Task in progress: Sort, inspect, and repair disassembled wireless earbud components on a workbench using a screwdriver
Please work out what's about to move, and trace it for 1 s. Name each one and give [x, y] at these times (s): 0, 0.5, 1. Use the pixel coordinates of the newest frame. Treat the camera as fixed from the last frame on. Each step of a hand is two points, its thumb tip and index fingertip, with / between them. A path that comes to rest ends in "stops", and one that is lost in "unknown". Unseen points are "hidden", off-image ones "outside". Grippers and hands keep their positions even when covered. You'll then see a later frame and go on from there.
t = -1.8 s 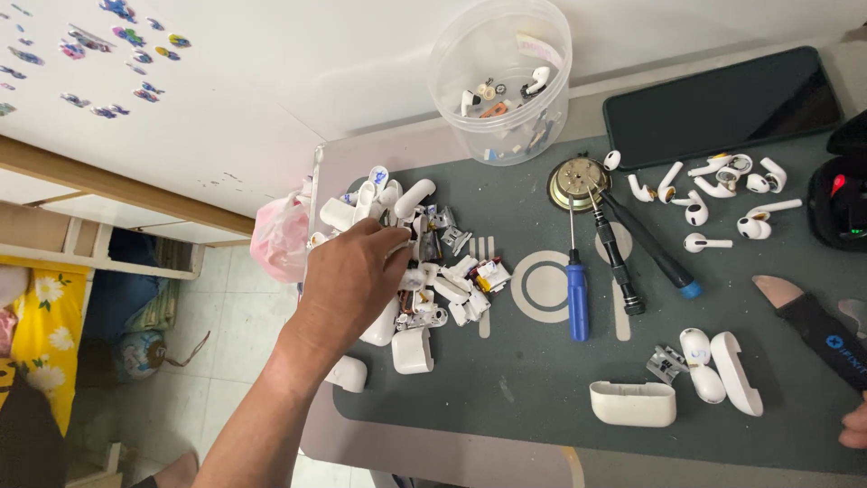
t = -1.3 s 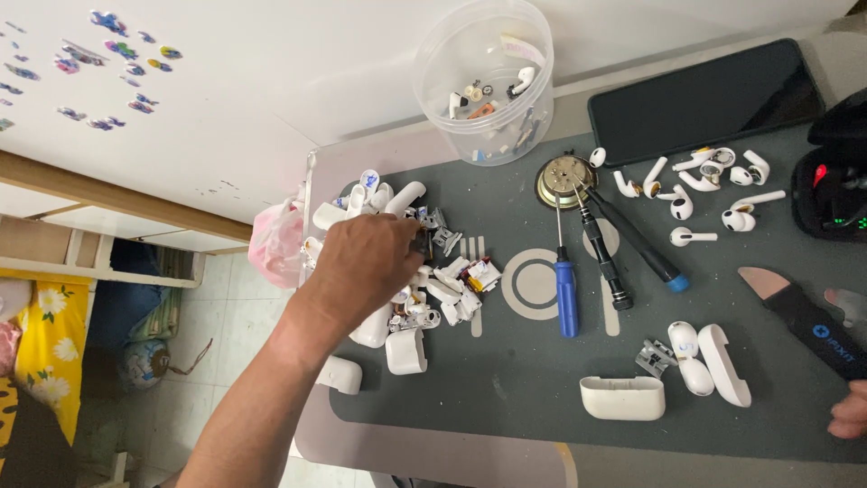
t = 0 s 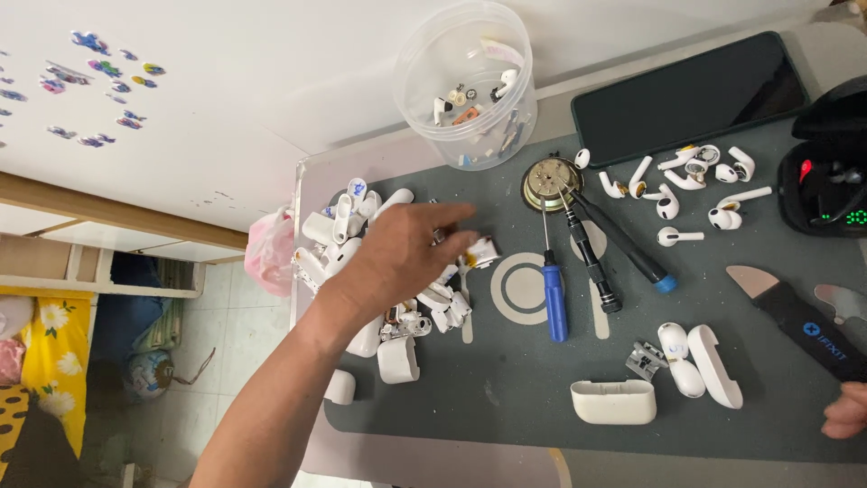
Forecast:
white earbud holder insert: [436, 293] [438, 276] [433, 273]
left hand: [466, 231]/[474, 212] [422, 262]/[450, 258] [430, 285]/[453, 262]

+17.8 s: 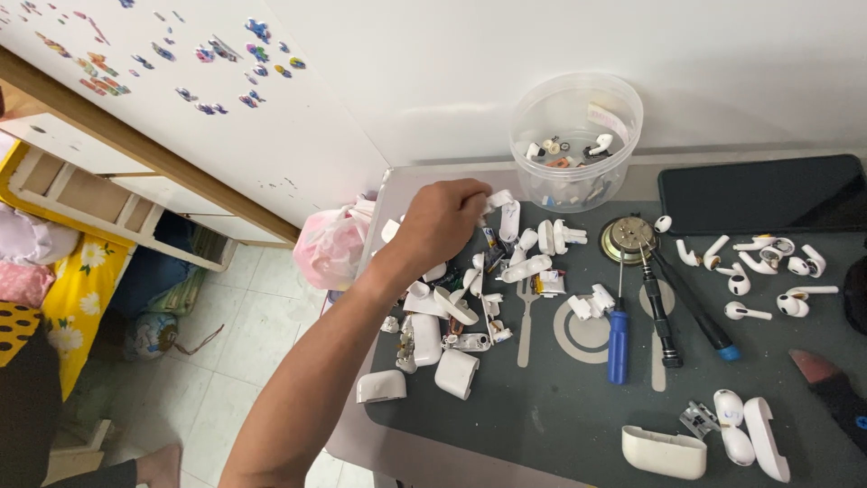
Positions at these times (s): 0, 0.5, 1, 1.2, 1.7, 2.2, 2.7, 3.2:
white oval lid liner with blue X: hidden hidden hidden [457, 250] [463, 250] [475, 254] [479, 239] [487, 233]
white double-domed lid liner: hidden hidden hidden hidden [489, 302] [509, 327] [501, 344] [501, 344]
left hand: [478, 196]/[493, 189] [485, 264]/[485, 242] [463, 257]/[482, 253] [471, 257]/[479, 254] [477, 257]/[484, 246] [498, 261]/[460, 283] [507, 251]/[464, 272] [514, 246]/[475, 261]

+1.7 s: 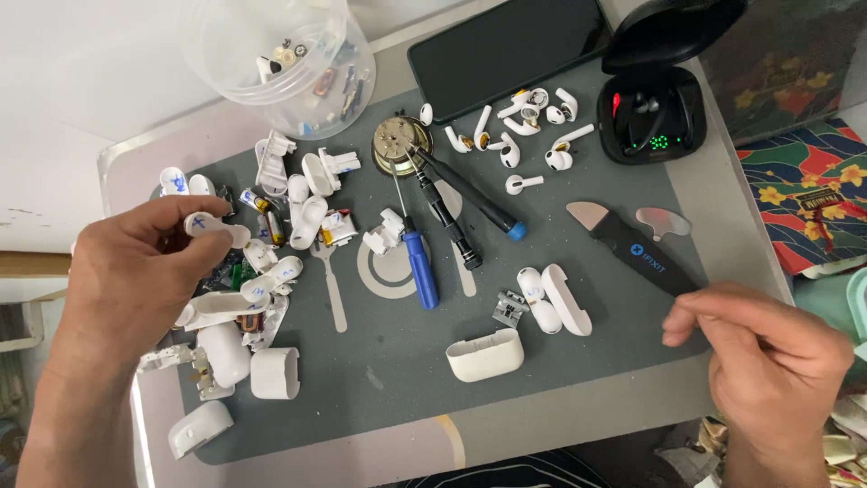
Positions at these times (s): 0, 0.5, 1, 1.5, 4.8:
white oval lid liner with blue X: [217, 229] [232, 229] [235, 207] [243, 195] [271, 197]
white double-domed lid liner: [271, 279] [308, 296] [305, 316] stops
left hand: [223, 235]/[232, 216] [256, 229]/[210, 278] [267, 210]/[218, 259] [275, 200]/[230, 239] [166, 221]/[180, 204]

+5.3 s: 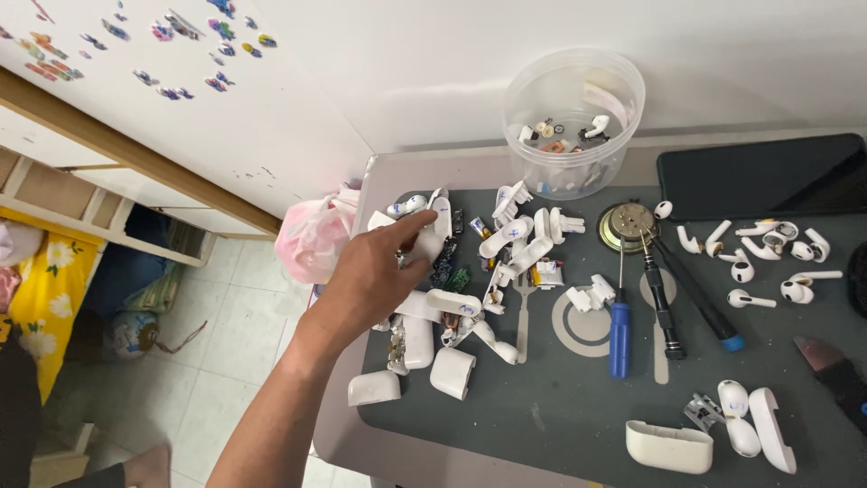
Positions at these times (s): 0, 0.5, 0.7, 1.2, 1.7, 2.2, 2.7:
wide white charging case shell: [669, 447] [669, 447] [669, 447] [654, 443] [670, 481] outside outside
rounded white charging case shell: [427, 245] [419, 243] [420, 237] [427, 247] [413, 248] [402, 243] [394, 244]
left hand: [416, 267]/[434, 216] [416, 254]/[409, 204] [433, 251]/[423, 200] [442, 259]/[440, 217] [431, 255]/[427, 216] [419, 252]/[412, 213] [408, 252]/[408, 217]

